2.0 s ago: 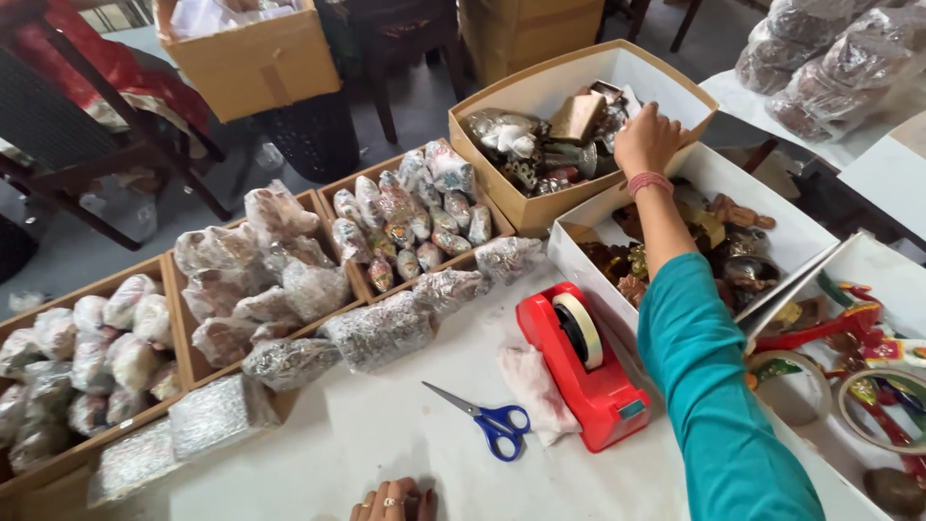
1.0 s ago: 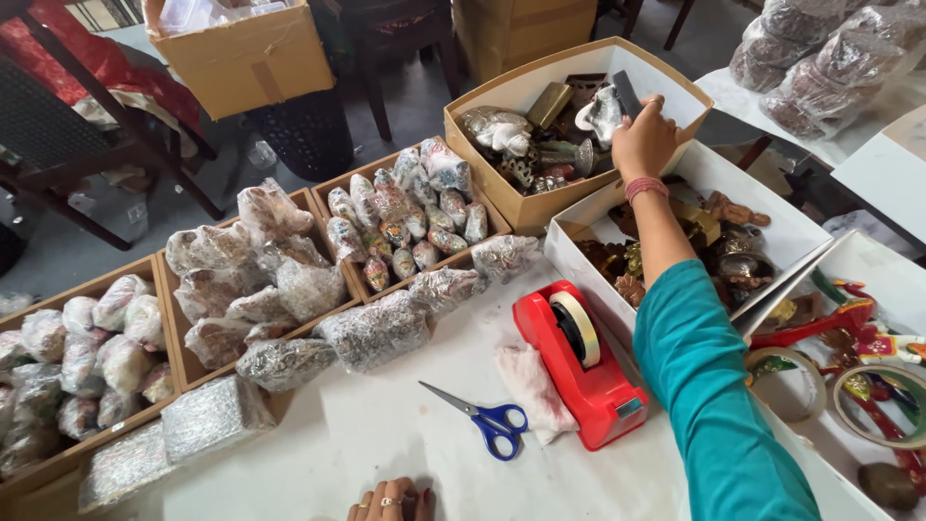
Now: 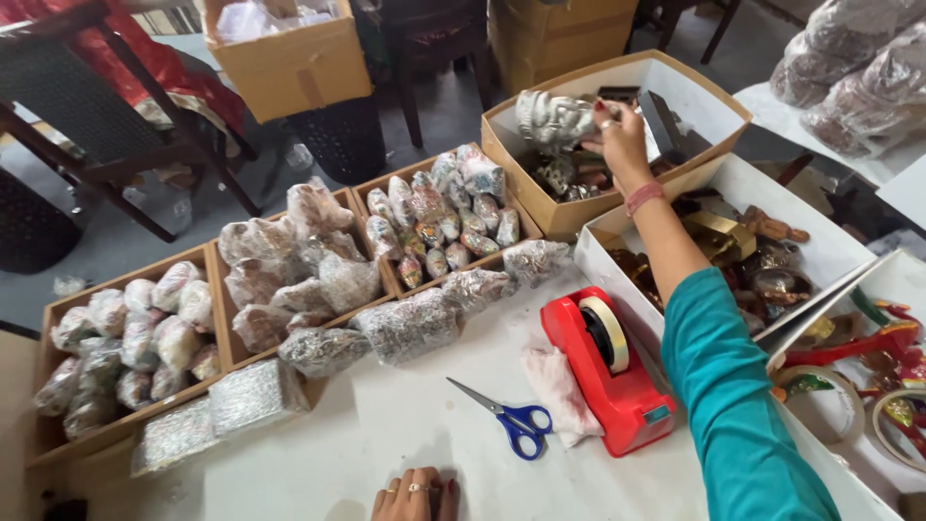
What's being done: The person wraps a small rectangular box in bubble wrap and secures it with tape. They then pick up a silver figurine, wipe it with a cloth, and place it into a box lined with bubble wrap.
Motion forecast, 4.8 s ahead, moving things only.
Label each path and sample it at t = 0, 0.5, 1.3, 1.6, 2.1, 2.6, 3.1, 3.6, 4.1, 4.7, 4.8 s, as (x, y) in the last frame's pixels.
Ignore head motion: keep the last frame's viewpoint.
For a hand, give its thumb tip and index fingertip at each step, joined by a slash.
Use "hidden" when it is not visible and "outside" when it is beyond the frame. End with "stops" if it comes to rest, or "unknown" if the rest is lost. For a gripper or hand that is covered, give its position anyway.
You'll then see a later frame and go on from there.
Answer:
silver Ganesha figurine: (557, 119) (507, 117) outside outside outside (386, 516) outside outside stops
left hand: (445, 489)/(434, 480) (437, 484)/(421, 480) outside outside outside/(346, 520) outside outside outside outside outside outside
right hand: (592, 110)/(589, 102) (572, 73)/(561, 70) outside outside outside/(404, 485) outside/(405, 471) outside/(405, 482) outside outside outside outside

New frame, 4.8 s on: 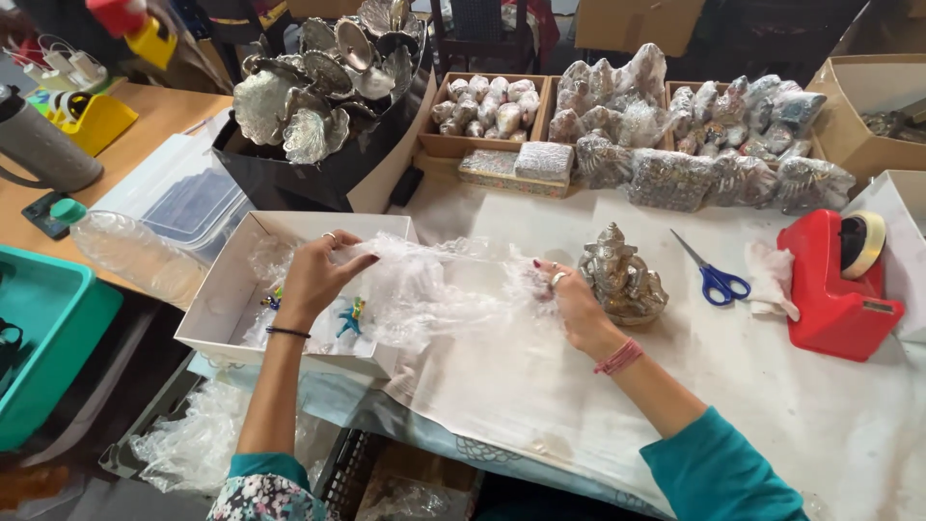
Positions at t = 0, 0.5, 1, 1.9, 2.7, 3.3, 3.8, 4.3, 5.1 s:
clear thin plastic sheet: (441, 294) (487, 298) (578, 367) (650, 386) (578, 337) (685, 304) (657, 322) (592, 350) (598, 356)
long bubble wrap strip: (391, 260) (375, 264) (415, 262) (479, 272) (472, 270) (493, 282) (490, 287) (453, 277) (373, 252)
left hand: (373, 255)/(356, 244) (308, 244)/(297, 234) (274, 236)/(264, 247) (599, 351)/(591, 307) (491, 273)/(502, 294) (604, 403)/(571, 417) (635, 343)/(612, 296) (506, 273)/(492, 269) (369, 261)/(371, 252)
right hand: (544, 273)/(531, 273) (597, 266)/(589, 265) (659, 278)/(681, 285) (692, 296)/(700, 316) (724, 277)/(726, 293) (721, 302)/(696, 272) (642, 341)/(641, 323) (606, 375)/(596, 361) (615, 378)/(606, 365)

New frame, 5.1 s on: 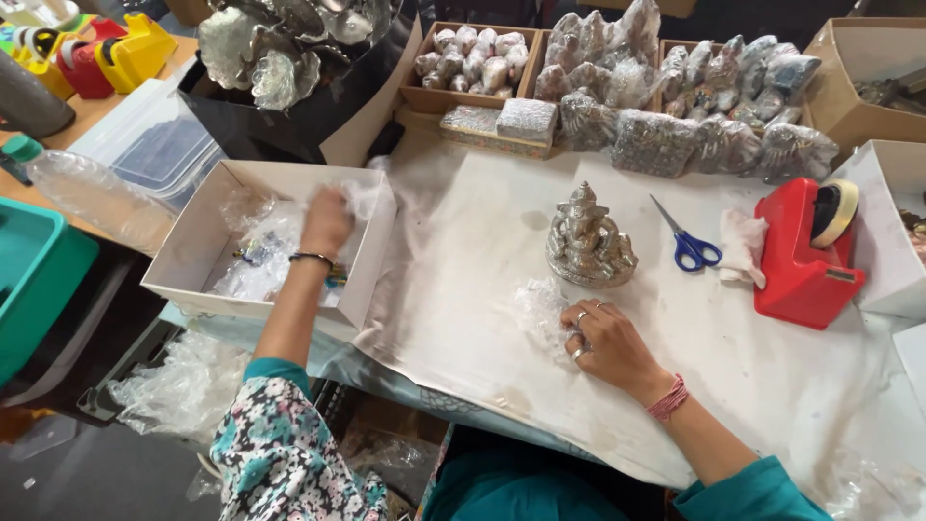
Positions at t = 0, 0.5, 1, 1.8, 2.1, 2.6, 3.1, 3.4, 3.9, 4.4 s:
clear thin plastic sheet: (544, 314) (554, 301) (566, 309) (531, 326) (544, 311) (528, 335) (529, 346) (550, 351) (550, 312) (553, 319)
long bubble wrap strip: (347, 203) (367, 191) (286, 212) stops
left hand: (344, 212)/(346, 203) (446, 237)/(420, 188) (533, 294)/(530, 297) (427, 273)/(518, 253) (516, 330)/(515, 297) (465, 281)/(486, 287) (483, 282)/(504, 299) (515, 298)/(526, 306) (477, 270)/(482, 280) (481, 258)/(472, 251)
right hand: (575, 337)/(568, 324) (592, 319)/(581, 318) (623, 299)/(598, 297) (585, 313)/(580, 301) (605, 301)/(605, 297) (647, 307)/(608, 276) (658, 289)/(609, 281) (592, 321)/(580, 313) (634, 300)/(629, 272) (667, 278)/(669, 269)

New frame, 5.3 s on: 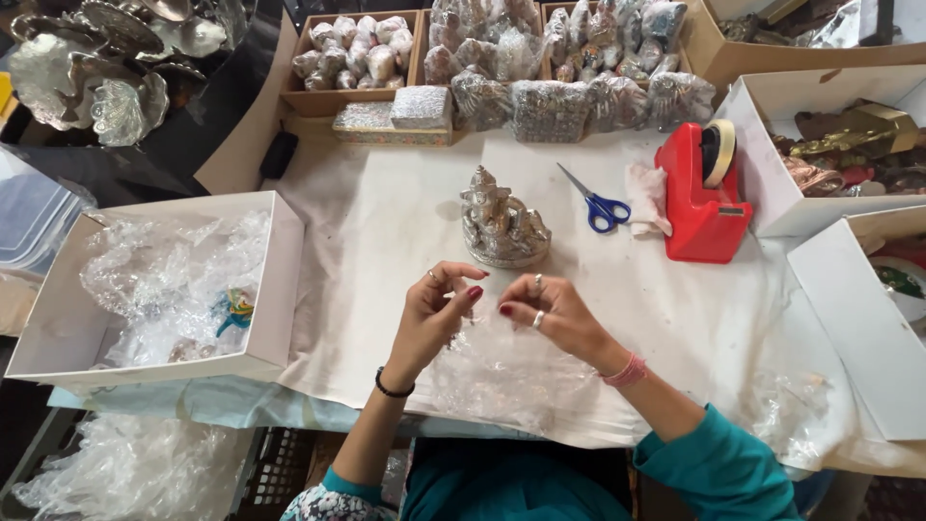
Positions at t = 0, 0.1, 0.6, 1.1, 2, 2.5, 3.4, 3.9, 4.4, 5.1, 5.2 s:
silver Ganesha figurine: (502, 223) (502, 223) (502, 223) (502, 223) (502, 223) (502, 223) (517, 249) (504, 255) (499, 241) (511, 237) (514, 237)
blue-handled scissors: (596, 203) (596, 203) (596, 203) (596, 203) (596, 203) (596, 203) (596, 203) (596, 203) (596, 203) (649, 274) (719, 302)
pale pink wiping cloth: (647, 200) (647, 200) (647, 200) (647, 200) (647, 200) (647, 200) (647, 200) (647, 200) (642, 172) hidden hidden
clear thin plastic sheet: (499, 359) (505, 355) (491, 331) (258, 261) hidden hidden hidden hidden hidden hidden hidden
left hand: (477, 290)/(483, 277) (484, 299)/(483, 279) (417, 277)/(428, 285) (254, 277)/(245, 260) (244, 250)/(241, 228) (160, 465)/(80, 469) (28, 498)/(37, 485) (252, 457)/(247, 447) (308, 498)/(311, 444) (509, 256)/(512, 202) (509, 257)/(517, 218)
right hand: (505, 316)/(500, 310) (515, 300)/(513, 298) (556, 258)/(554, 261) (538, 277)/(525, 274) (531, 303)/(521, 301) (548, 256)/(575, 203) (531, 293)/(561, 248) (519, 294)/(538, 240) (616, 208)/(624, 171) (657, 289)/(667, 273) (718, 306)/(731, 293)

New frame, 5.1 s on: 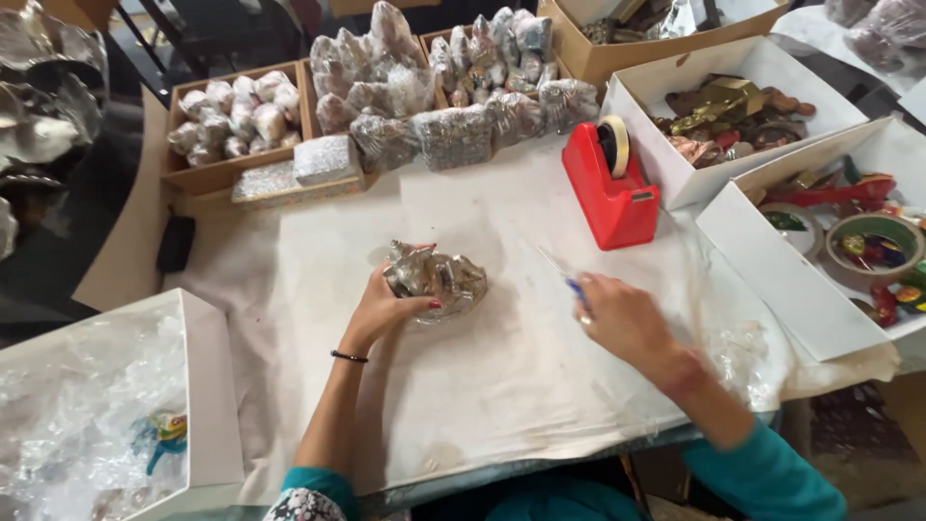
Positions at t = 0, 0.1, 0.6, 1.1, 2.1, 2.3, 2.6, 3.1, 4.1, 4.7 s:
silver Ganesha figurine: (435, 281) (438, 279) (435, 276) (407, 277) (403, 258) (404, 258) (403, 260) (404, 258) (415, 260) (416, 263)
blue-handled scissors: (573, 287) (638, 298) (656, 304) (680, 311) stops
pale pink wiping cloth: hidden hidden hidden (376, 249) (419, 237) (422, 242) (417, 241) (401, 231) (421, 229) (440, 236)
left hand: (438, 304)/(428, 248) (439, 305)/(437, 262) (434, 307)/(428, 264) (429, 291)/(418, 271) (419, 281)/(397, 251) (421, 282)/(399, 253) (420, 282)/(398, 251) (423, 286)/(406, 255) (428, 288)/(413, 252) (430, 290)/(415, 257)
right hand: (583, 298)/(588, 281) (638, 302)/(646, 286) (599, 251)/(627, 233) (424, 290)/(407, 249) (433, 274)/(414, 249) (434, 272)/(423, 261) (429, 272)/(428, 260) (428, 275)/(416, 247) (456, 244)/(454, 235) (460, 251)/(453, 242)

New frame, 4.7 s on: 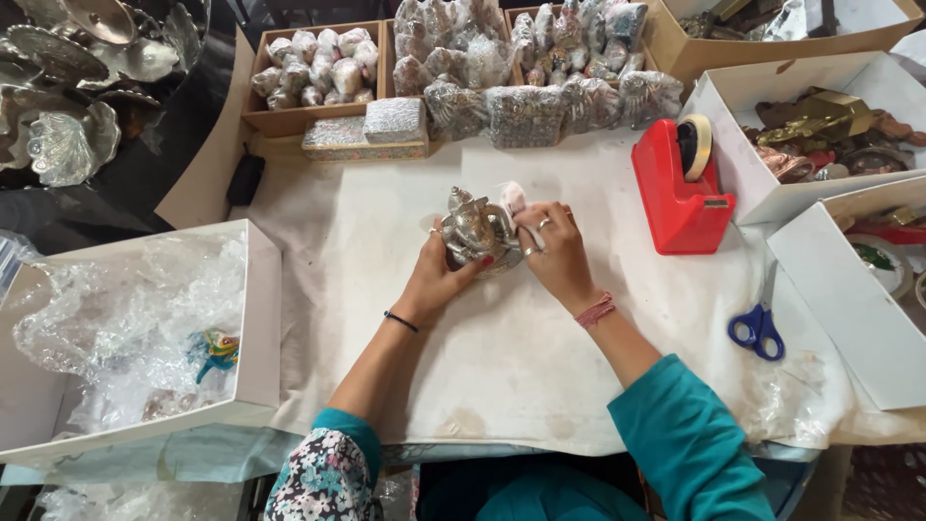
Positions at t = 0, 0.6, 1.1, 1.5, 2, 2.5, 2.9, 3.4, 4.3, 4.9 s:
pale pink wiping cloth: (514, 204) (522, 222) (515, 216) (510, 211) (526, 214) (530, 221) (499, 220) (491, 226) (476, 228) (454, 251)
left hand: (489, 260)/(479, 226) (498, 272)/(480, 226) (497, 271)/(482, 229) (498, 275)/(477, 226) (495, 267)/(467, 219) (494, 271)/(476, 229) (493, 272)/(475, 231) (500, 281)/(477, 240) (494, 279)/(480, 242) (489, 283)/(483, 244)
right hand: (523, 227)/(519, 217) (536, 219)/(529, 212) (534, 224)/(523, 209) (525, 226)/(519, 213) (522, 236)/(518, 222) (539, 221)/(536, 210) (499, 251)/(504, 235) (493, 255)/(504, 233) (486, 263)/(465, 243) (487, 267)/(471, 260)

